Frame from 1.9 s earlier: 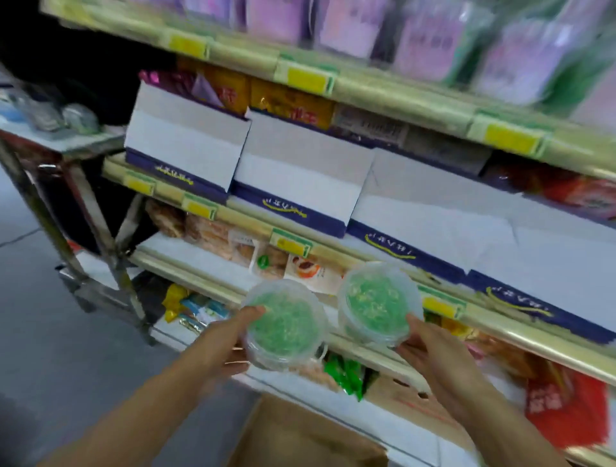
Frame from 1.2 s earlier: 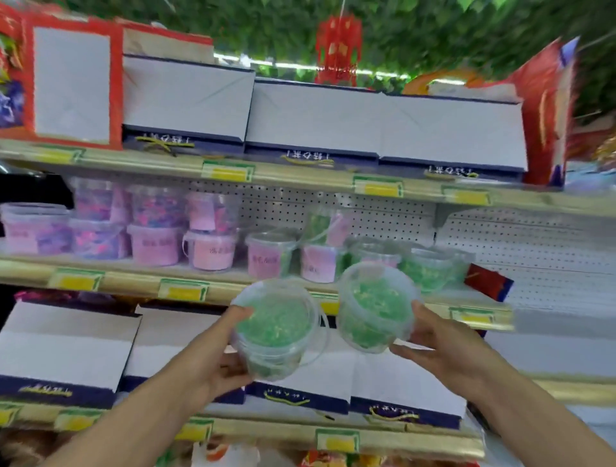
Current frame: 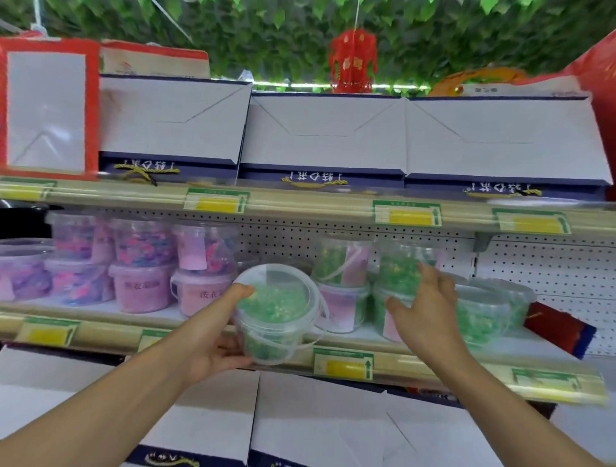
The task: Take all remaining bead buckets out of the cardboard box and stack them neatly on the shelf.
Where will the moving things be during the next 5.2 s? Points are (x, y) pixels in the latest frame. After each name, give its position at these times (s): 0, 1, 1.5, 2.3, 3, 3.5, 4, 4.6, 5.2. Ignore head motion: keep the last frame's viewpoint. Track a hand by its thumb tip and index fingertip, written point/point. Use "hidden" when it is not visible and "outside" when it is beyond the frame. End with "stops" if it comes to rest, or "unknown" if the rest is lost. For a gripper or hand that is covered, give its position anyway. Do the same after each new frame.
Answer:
clear bucket of green beads: (276, 313) (285, 255) (282, 254) (282, 254) (282, 254) hidden hidden hidden hidden
clear bucket of green beads: (406, 267) (370, 267) (370, 267) (370, 267) hidden hidden hidden hidden hidden
left hand: (259, 292)/(257, 312) (256, 290)/(253, 252) (254, 310)/(256, 270) (98, 366)/(109, 342) outside outside outside outside/(4, 247) outside
right hand: (386, 294)/(414, 259) (289, 266)/(310, 243) (284, 302)/(288, 263) (180, 345)/(183, 327) (49, 297)/(62, 282) (33, 275)/(40, 257) (16, 272)/(25, 245) (19, 273)/(15, 259) (13, 271)/(22, 260)

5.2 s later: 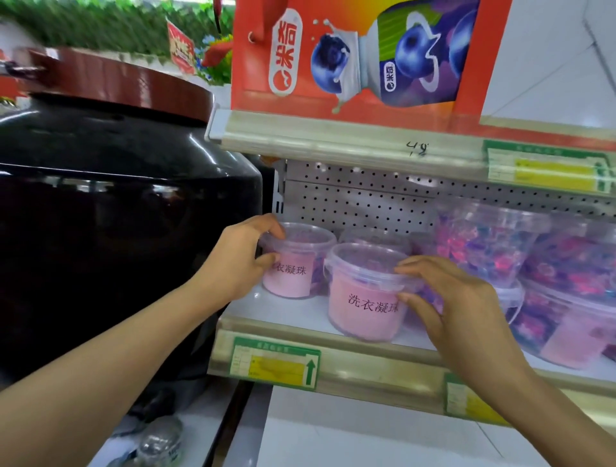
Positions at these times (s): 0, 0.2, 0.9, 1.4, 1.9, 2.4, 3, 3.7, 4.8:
pink-labelled bucket of pink and blue beads: (371, 292) (386, 274) (353, 228) (327, 221) (316, 218) (315, 218) (306, 216) (307, 216) (339, 222)
pink-labelled bucket of pink and blue beads: (295, 260) (296, 266) (317, 295) (316, 293) (310, 289) (311, 288) (300, 286) (300, 286) (331, 293)
pink-labelled bucket of pink and blue beads: (499, 303) (499, 303) (499, 303) (499, 303) (499, 303) (499, 303) (499, 303) (499, 303) (469, 310)
pink-labelled bucket of pink and blue beads: (373, 241) (373, 241) (373, 241) (373, 241) (373, 241) (376, 263) (356, 260) (349, 254) (376, 249)
left hand: (275, 256)/(283, 239) (278, 262)/(284, 244) (303, 284)/(302, 256) (301, 287)/(286, 245) (306, 286)/(277, 237) (334, 295)/(281, 232) (322, 293)/(271, 233) (324, 295)/(273, 234) (356, 307)/(293, 234)
right hand: (404, 298)/(396, 276) (427, 272)/(427, 254) (394, 218)/(397, 193) (353, 234)/(390, 176) (378, 284)/(367, 249) (393, 252)/(380, 236) (381, 250)/(363, 230) (376, 260)/(363, 222) (502, 316)/(507, 288)

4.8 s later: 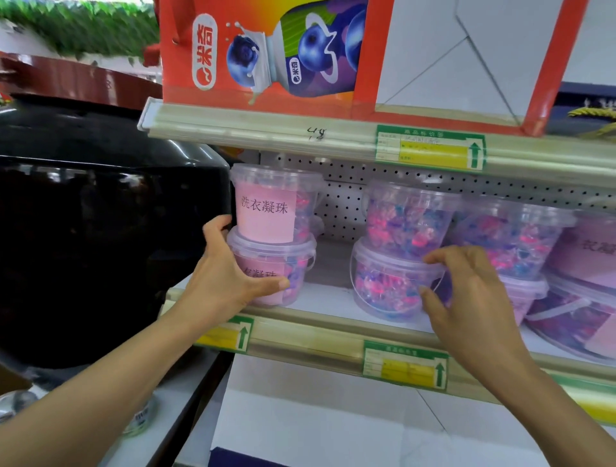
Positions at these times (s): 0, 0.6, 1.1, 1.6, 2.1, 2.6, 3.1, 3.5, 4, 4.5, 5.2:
pink-labelled bucket of pink and blue beads: (408, 220) (402, 219) (394, 221) (391, 222) (387, 220) (391, 220) stops
pink-labelled bucket of pink and blue beads: (393, 284) (400, 291) (390, 290) (384, 292) (396, 293) (400, 293) (397, 291) (396, 291) (394, 291) (412, 292) (417, 296)
left hand: (287, 281)/(235, 215) (358, 299)/(368, 255) (333, 284)/(353, 259) (341, 270)/(348, 246) (338, 259)/(351, 210) (337, 276)/(345, 243) (345, 278)/(346, 236) (338, 274)/(348, 217) (368, 280)/(352, 250) (368, 287)/(358, 250) (373, 290)/(364, 255)
right hand: (422, 289)/(425, 263) (404, 283)/(405, 257) (438, 291)/(428, 266) (414, 289)/(416, 264) (410, 268)/(412, 221) (416, 289)/(422, 250) (411, 285)/(414, 263) (419, 285)/(422, 243) (410, 283)/(417, 258) (486, 291)/(490, 268) (503, 308)/(506, 277)

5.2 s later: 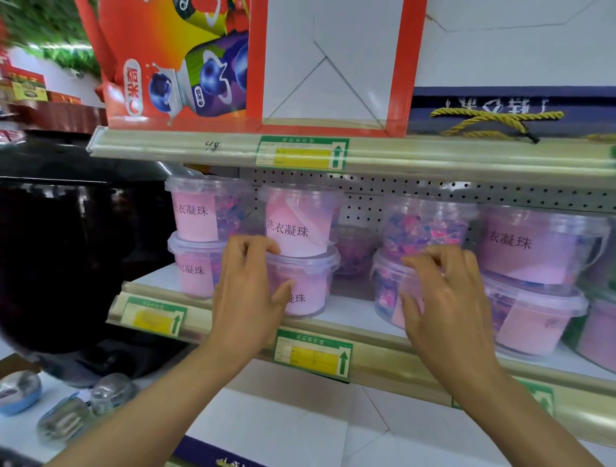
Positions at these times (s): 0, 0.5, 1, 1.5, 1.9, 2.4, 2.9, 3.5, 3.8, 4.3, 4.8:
pink-labelled bucket of pink and blue beads: (300, 220) (301, 221) (299, 216) (245, 218) (214, 220) (204, 220) (220, 213) (289, 210) (297, 212) (298, 219) (297, 220)
pink-labelled bucket of pink and blue beads: (298, 283) (297, 282) (292, 292) (240, 301) (213, 307) (204, 308) (220, 304) (289, 276) (292, 278) stops
pink-labelled bucket of pink and blue beads: (352, 250) (352, 250) (342, 248) (335, 247) (328, 249) (311, 254) (313, 254) hidden hidden hidden hidden
left hand: (287, 282)/(275, 250) (317, 293)/(271, 234) (327, 287)/(267, 238) (271, 303)/(208, 241) (243, 307)/(175, 245) (237, 308)/(165, 246) (252, 304)/(184, 238) (313, 274)/(261, 229) (312, 274)/(264, 233) (311, 282)/(268, 239) (292, 291)/(263, 238)
right hand: (413, 302)/(411, 270) (341, 302)/(324, 250) (349, 310)/(335, 251) (332, 254)/(332, 235) (335, 244)/(333, 225) (328, 271)/(329, 232) (330, 268)/(329, 229) (338, 270)/(326, 242) (332, 281)/(326, 244) (331, 287)/(327, 245) (330, 300)/(329, 246)

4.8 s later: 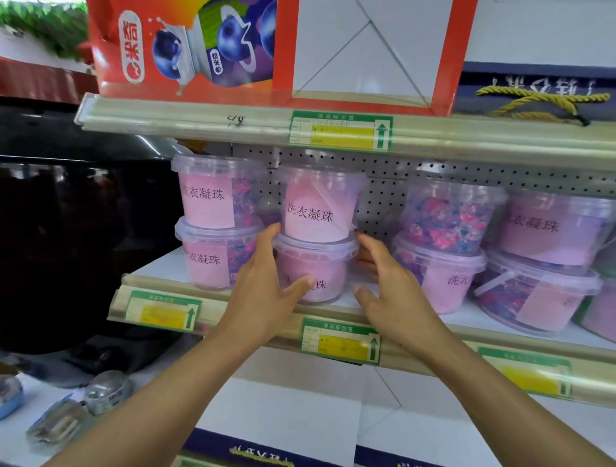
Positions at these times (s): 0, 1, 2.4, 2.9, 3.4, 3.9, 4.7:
pink-labelled bucket of pink and blue beads: (449, 217) (435, 215) (428, 217) (429, 218) (426, 216) (430, 213) (368, 221)
pink-labelled bucket of pink and blue beads: (441, 276) (426, 282) (428, 283) (424, 283) (422, 283) (432, 293) (374, 317)
left hand: (316, 279)/(282, 223) (409, 269)/(407, 227) (402, 266)/(406, 213) (401, 288)/(401, 239) (443, 296)/(401, 234) (485, 298)/(411, 238) (425, 330)/(345, 255)
right hand: (355, 286)/(352, 231) (455, 284)/(443, 256) (468, 263)/(489, 191) (473, 284)/(467, 249) (460, 278)/(459, 255) (474, 288)/(473, 260) (412, 233)/(407, 220)

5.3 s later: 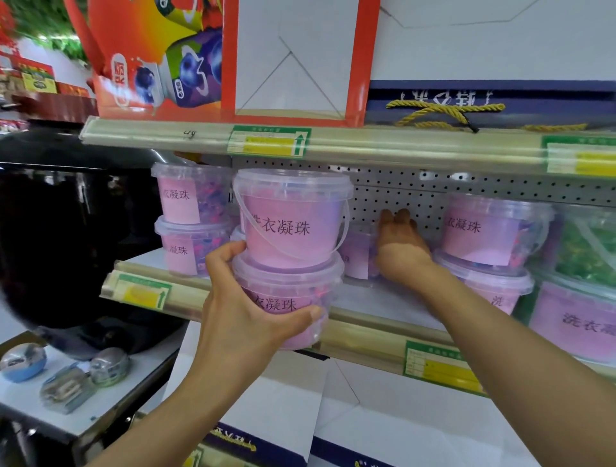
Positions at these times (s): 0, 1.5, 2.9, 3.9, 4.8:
pink-labelled bucket of pink and blue beads: (292, 218) (368, 208) (322, 214) (369, 215) (360, 214)
pink-labelled bucket of pink and blue beads: (286, 302) (361, 284) (315, 293) (361, 276) (338, 268)
left hand: (322, 315)/(253, 244) (386, 294)/(327, 233) (346, 310)/(281, 240) (382, 287)/(332, 235) (402, 313)/(405, 266)
right hand: (386, 254)/(384, 221) (414, 257)/(392, 242) (391, 239)/(377, 227) (372, 275)/(386, 245) (500, 307)/(509, 271)

